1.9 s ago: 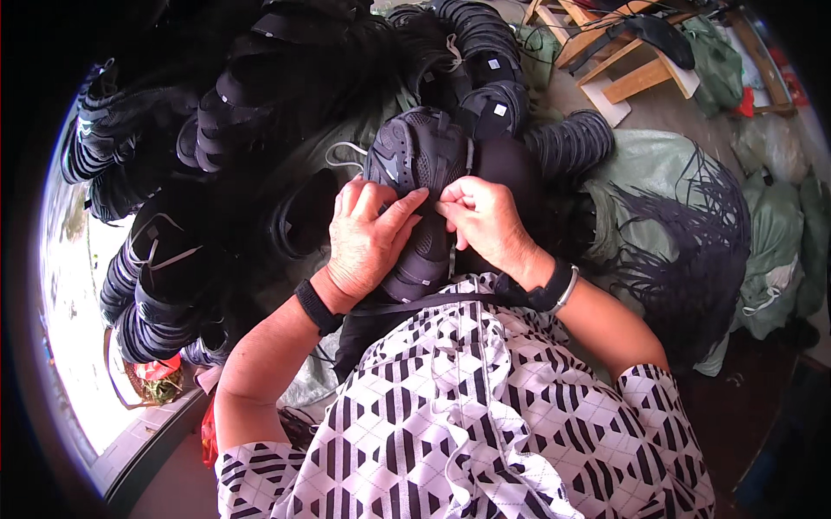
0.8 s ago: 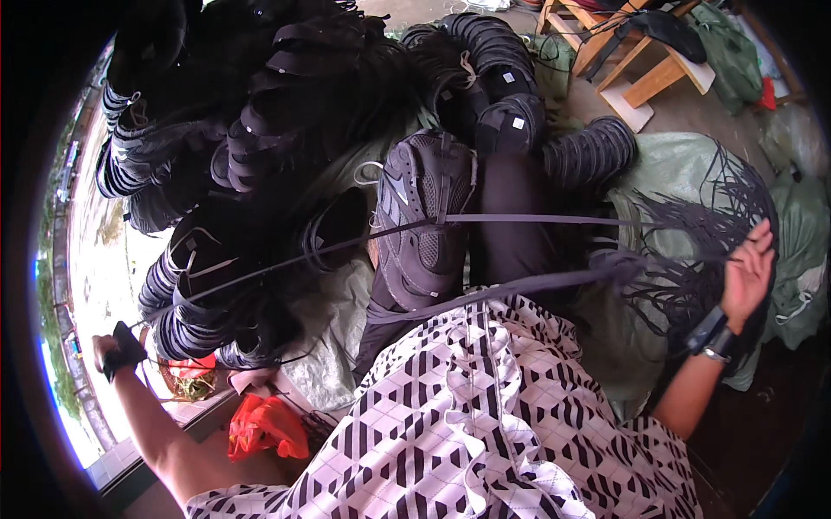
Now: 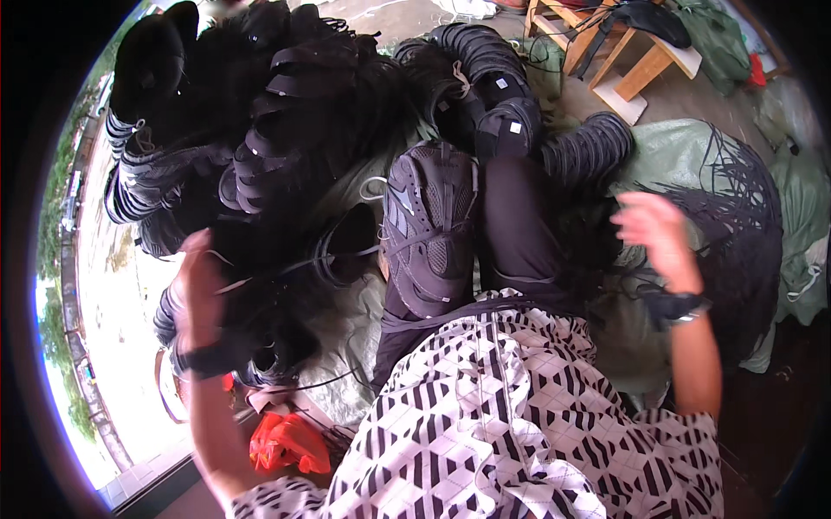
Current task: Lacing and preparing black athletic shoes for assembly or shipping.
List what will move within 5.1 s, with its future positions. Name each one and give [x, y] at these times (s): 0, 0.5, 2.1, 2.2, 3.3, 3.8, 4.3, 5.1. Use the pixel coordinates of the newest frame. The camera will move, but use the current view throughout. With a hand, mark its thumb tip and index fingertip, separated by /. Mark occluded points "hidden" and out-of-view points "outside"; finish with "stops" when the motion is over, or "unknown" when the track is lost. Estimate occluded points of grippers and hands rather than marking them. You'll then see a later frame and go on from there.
black mesh shoe upper: [431, 223] [430, 216] [422, 215] [421, 214] [416, 219] [421, 213] [420, 207] [407, 228]
black flat shoelace: [428, 236] [456, 227] [470, 200] [470, 207] [452, 235] [456, 233] [446, 224] [452, 201]
left hand: [203, 265]/[205, 241] [412, 221]/[423, 226] [454, 222]/[441, 221] [456, 221]/[443, 221] [440, 229]/[439, 228] [448, 238]/[444, 234] [447, 243]/[445, 238] [445, 208]/[443, 201]
right hand: [637, 209]/[625, 198] [484, 274]/[484, 252] [483, 203]/[482, 199] [480, 206]/[478, 202] [453, 246]/[460, 254] [458, 244]/[463, 243] [452, 234]/[456, 212] [466, 254]/[454, 232]

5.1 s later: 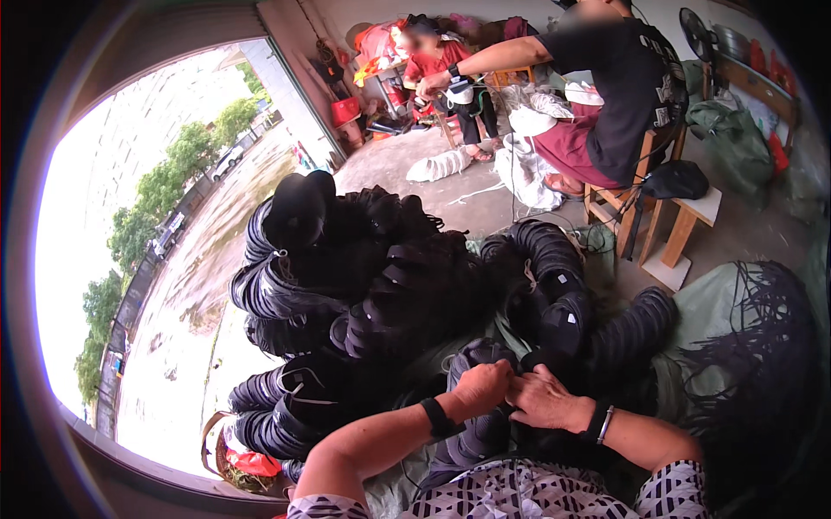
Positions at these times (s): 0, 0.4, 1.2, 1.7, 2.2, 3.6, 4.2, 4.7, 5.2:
black mesh shoe upper: [478, 396] [481, 404] [483, 400] [485, 403] [490, 388] [489, 386] [492, 383] [491, 380] [495, 390]
black flat shoelace: [512, 379] [513, 389] [517, 389] [519, 392] [503, 378] [510, 401] [502, 392] [499, 391] [506, 396]
left hand: [506, 383]/[506, 379] [498, 409]/[487, 408] [504, 402]/[500, 396] [502, 402]/[504, 397] [498, 377]/[498, 374] [490, 406]/[482, 407] [496, 402]/[490, 405] [496, 403]/[488, 400] [498, 403]/[502, 383]
right hand: [516, 418]/[509, 401] [510, 417]/[509, 402] [516, 415]/[512, 401] [520, 417]/[518, 406] [507, 396]/[512, 389] [532, 376]/[528, 383] [509, 387]/[505, 397] [502, 387]/[499, 396] [503, 400]/[503, 402]

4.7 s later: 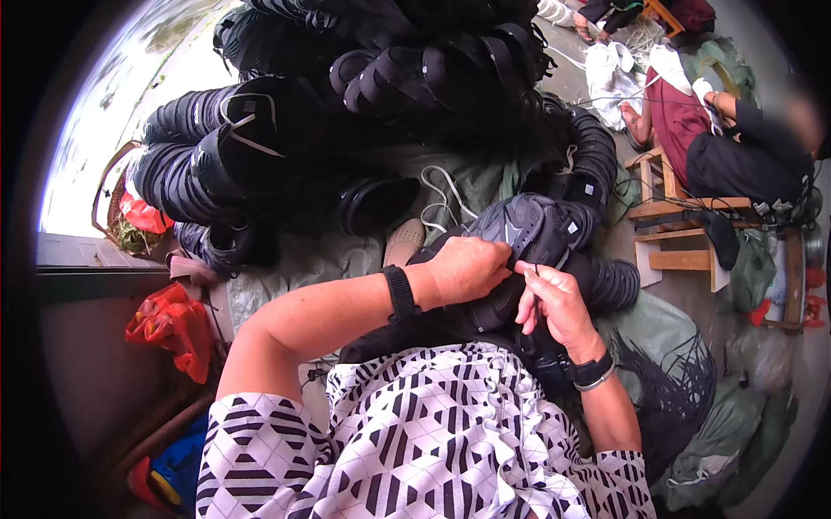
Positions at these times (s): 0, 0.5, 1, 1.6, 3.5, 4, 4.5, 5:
black mesh shoe upper: [519, 249] [517, 264] [515, 256] [516, 251] [516, 257] [522, 268] [522, 259] [506, 265]
black flat shoelace: [517, 266] [518, 276] [519, 270] [517, 265] [559, 245] [573, 279] [592, 329] [554, 262]
left hand: [502, 276]/[493, 265] [504, 277]/[520, 258] [502, 285]/[509, 270] [501, 283]/[507, 269] [494, 301]/[533, 247] [525, 293]/[561, 252] [582, 311]/[574, 312] [541, 218]/[550, 199]
right hand: [533, 269]/[513, 271] [517, 280]/[509, 279] [514, 275]/[506, 281] [513, 271]/[508, 274] [743, 217]/[736, 210] unknown

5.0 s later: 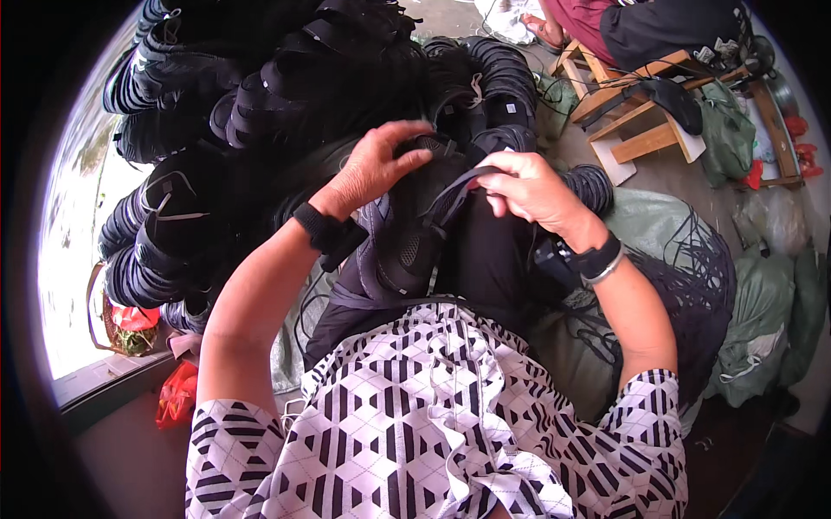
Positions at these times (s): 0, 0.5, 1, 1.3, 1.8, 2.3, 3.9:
black flat shoelace: [454, 188] [446, 182] [441, 211] [446, 207] [448, 205] [459, 207] [448, 169]
left hand: [426, 151]/[431, 129] [391, 185]/[391, 165] [401, 226]/[395, 212] [399, 215]/[402, 209] [415, 240]/[408, 227] [431, 227]/[436, 217] [406, 192]/[413, 177]
right hand: [481, 178]/[472, 188] [456, 170]/[458, 186] [444, 243]/[452, 234] [450, 242]/[460, 234] [461, 230]/[465, 224] [456, 236]/[466, 234] [478, 152]/[492, 140]

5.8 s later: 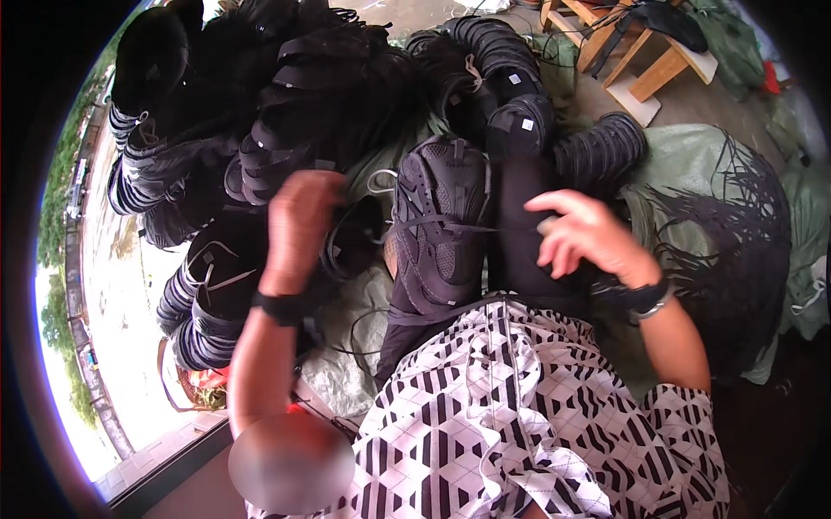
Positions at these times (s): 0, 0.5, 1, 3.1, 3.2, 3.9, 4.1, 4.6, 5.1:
black flat shoelace: [448, 224] [484, 235] [472, 231] [480, 244] [480, 245] [483, 225] [482, 220] [478, 206] [449, 185]
left hand: [312, 184]/[327, 184] [426, 229]/[425, 242] [433, 224]/[419, 231] [467, 223]/[471, 217] [468, 223]/[471, 217] [469, 224]/[474, 216] [468, 230]/[470, 224] [453, 215]/[454, 208] [448, 199]/[452, 197]
right hand: [558, 224]/[545, 221] [684, 187]/[681, 188] [535, 234]/[523, 216] [495, 234]/[498, 233] [496, 235]/[498, 234] [488, 239]/[486, 245] [495, 228]/[497, 200] [490, 227]/[485, 201] [443, 168]/[445, 163]

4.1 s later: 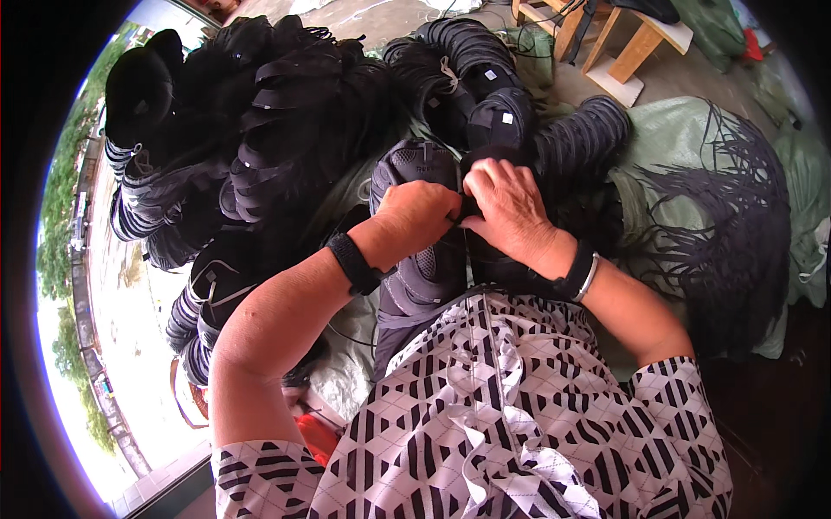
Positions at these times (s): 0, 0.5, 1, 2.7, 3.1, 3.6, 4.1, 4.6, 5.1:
black flat shoelace: [460, 214] [454, 201] [422, 183] [444, 211] [453, 218] [441, 240] [449, 229] [452, 214] [464, 198]
left hand: [447, 225]/[449, 219] [430, 212]/[432, 205] [420, 196]/[425, 194] [203, 235]/[203, 218] [407, 235]/[404, 221] [403, 237]/[399, 219] [421, 248]/[418, 215] [387, 218]/[389, 211] [408, 221]/[392, 204]
right hand: [473, 220]/[471, 193] [468, 220]/[460, 195] [416, 168]/[418, 162] [674, 126]/[665, 123] [473, 265]/[472, 259] [471, 284]/[467, 277] [483, 288]/[483, 281] [491, 193]/[483, 191] [551, 144]/[549, 144]

